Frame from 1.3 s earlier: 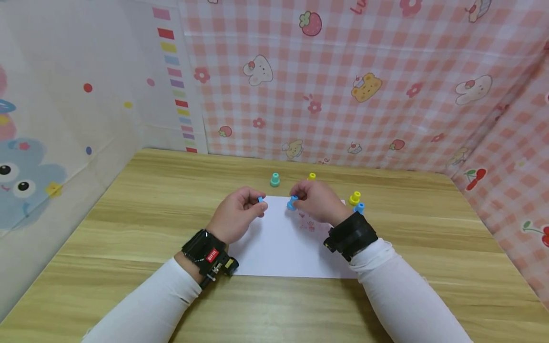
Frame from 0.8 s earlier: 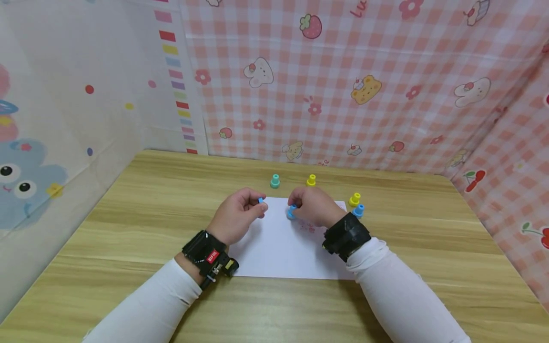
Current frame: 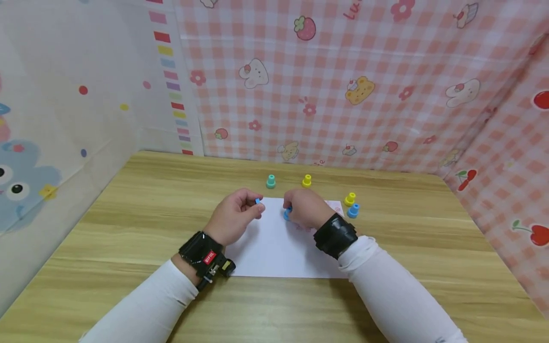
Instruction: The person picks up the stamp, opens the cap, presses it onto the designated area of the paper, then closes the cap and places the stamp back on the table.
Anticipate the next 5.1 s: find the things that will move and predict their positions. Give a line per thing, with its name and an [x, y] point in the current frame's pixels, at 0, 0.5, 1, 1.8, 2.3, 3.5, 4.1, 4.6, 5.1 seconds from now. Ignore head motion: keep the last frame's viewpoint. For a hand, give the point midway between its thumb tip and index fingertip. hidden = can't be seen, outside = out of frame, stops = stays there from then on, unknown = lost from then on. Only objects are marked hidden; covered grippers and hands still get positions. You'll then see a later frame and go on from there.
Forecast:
blue stamp: [287, 213] [287, 214] [289, 201] [280, 211] [278, 211] [386, 210] [381, 215] stops
blue stamp cap: [258, 202] [258, 202] [258, 202] [270, 211] [272, 211] [382, 215] [377, 219] stops
left hand: [264, 201] [263, 202] [263, 202] [273, 210] [276, 212] [244, 198] [244, 199] stops
right hand: [283, 212] [283, 212] [286, 202] [280, 208] [278, 210] [379, 206] [372, 209] [325, 182] [269, 180]

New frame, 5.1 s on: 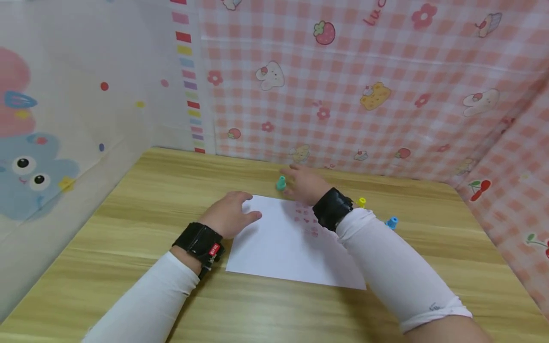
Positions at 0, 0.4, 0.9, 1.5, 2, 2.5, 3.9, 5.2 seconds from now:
mint green stamp: [281, 182] [279, 187] [279, 187] [280, 188] [279, 204] [279, 210] [282, 218] [283, 217]
mint green stamp cap: [280, 188] [280, 189] [278, 190] [277, 191] [274, 205] [274, 210] [277, 218] [279, 217]
left hand: [256, 203] [256, 204] [256, 205] [261, 206] [273, 213] [277, 214] [283, 220] [283, 218]
right hand: [280, 181] [275, 189] [275, 188] [274, 189] [278, 204] [278, 209] [283, 222] [283, 219]

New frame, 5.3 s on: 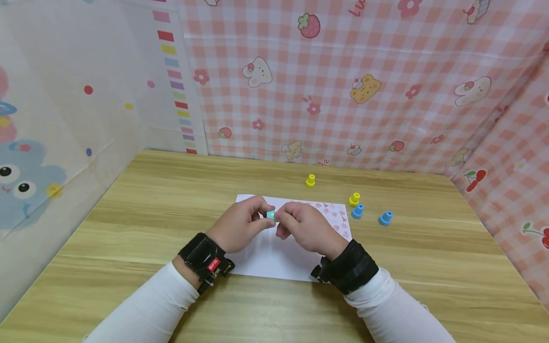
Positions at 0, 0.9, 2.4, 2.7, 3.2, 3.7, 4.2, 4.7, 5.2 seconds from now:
mint green stamp: [274, 215] [274, 214] [296, 208] [294, 215] [292, 218] [291, 221] [290, 221] [294, 206] [287, 216]
mint green stamp cap: [269, 215] [269, 214] [261, 201] [260, 201] [261, 203] [262, 203] [263, 205] [267, 210] [275, 215]
left hand: [273, 217] [274, 216] [265, 203] [266, 203] [266, 203] [266, 203] [268, 206] [271, 209] [277, 216]
right hand: [274, 218] [275, 214] [292, 207] [290, 213] [288, 216] [287, 218] [287, 219] [292, 205] [287, 214]

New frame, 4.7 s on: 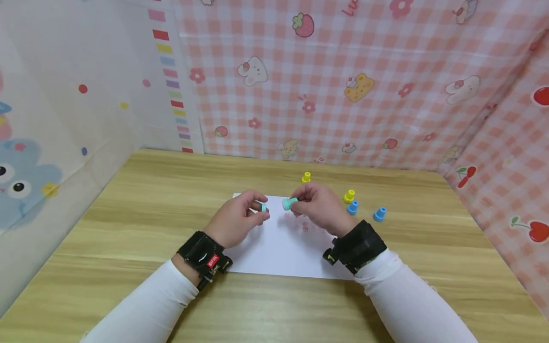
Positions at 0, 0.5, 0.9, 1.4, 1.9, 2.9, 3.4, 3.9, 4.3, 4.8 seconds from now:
mint green stamp: [290, 203] [284, 214] [279, 218] [306, 210] [372, 218] [369, 224] stops
mint green stamp cap: [263, 208] [271, 213] [272, 217] [300, 210] [365, 220] hidden hidden hidden hidden hidden
left hand: [268, 207] [273, 213] [276, 218] [275, 214] [255, 214] [246, 212] [247, 212] unknown
right hand: [288, 202] [283, 211] [279, 216] [302, 209] [359, 211] [350, 197] [298, 175] [287, 176] [293, 176] [299, 181]

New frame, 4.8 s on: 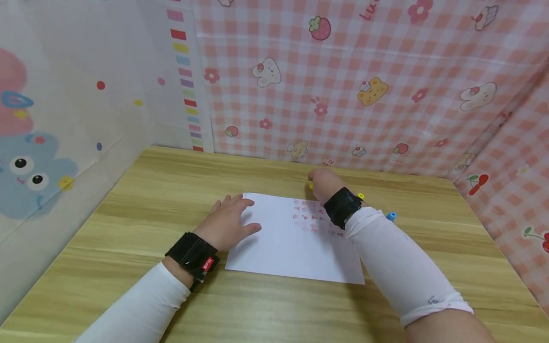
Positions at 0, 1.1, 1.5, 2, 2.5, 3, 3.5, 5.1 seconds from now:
yellow stamp: [311, 184] [277, 211] [270, 215] [269, 215] [269, 216] [273, 214] [276, 218] [285, 213]
yellow stamp cap: hidden [273, 213] [265, 215] [265, 215] [264, 216] [262, 213] [261, 213] [267, 218]
right hand: [308, 183] [278, 206] [271, 210] [270, 214] [270, 215] [273, 213] [275, 213] [283, 212]

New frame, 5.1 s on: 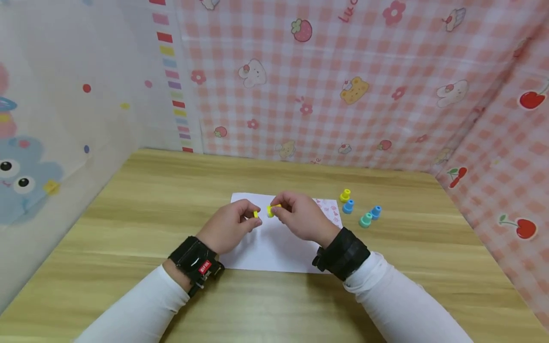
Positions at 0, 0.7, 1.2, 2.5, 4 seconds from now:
yellow stamp: [273, 210] [285, 211] [285, 222] [289, 205] [281, 221]
yellow stamp cap: [256, 214] [249, 208] [250, 209] [253, 212] [276, 223]
left hand: [261, 216] [254, 209] [254, 210] [257, 212] [279, 218]
right hand: [271, 209] [282, 209] [282, 220] [285, 205] [284, 220]

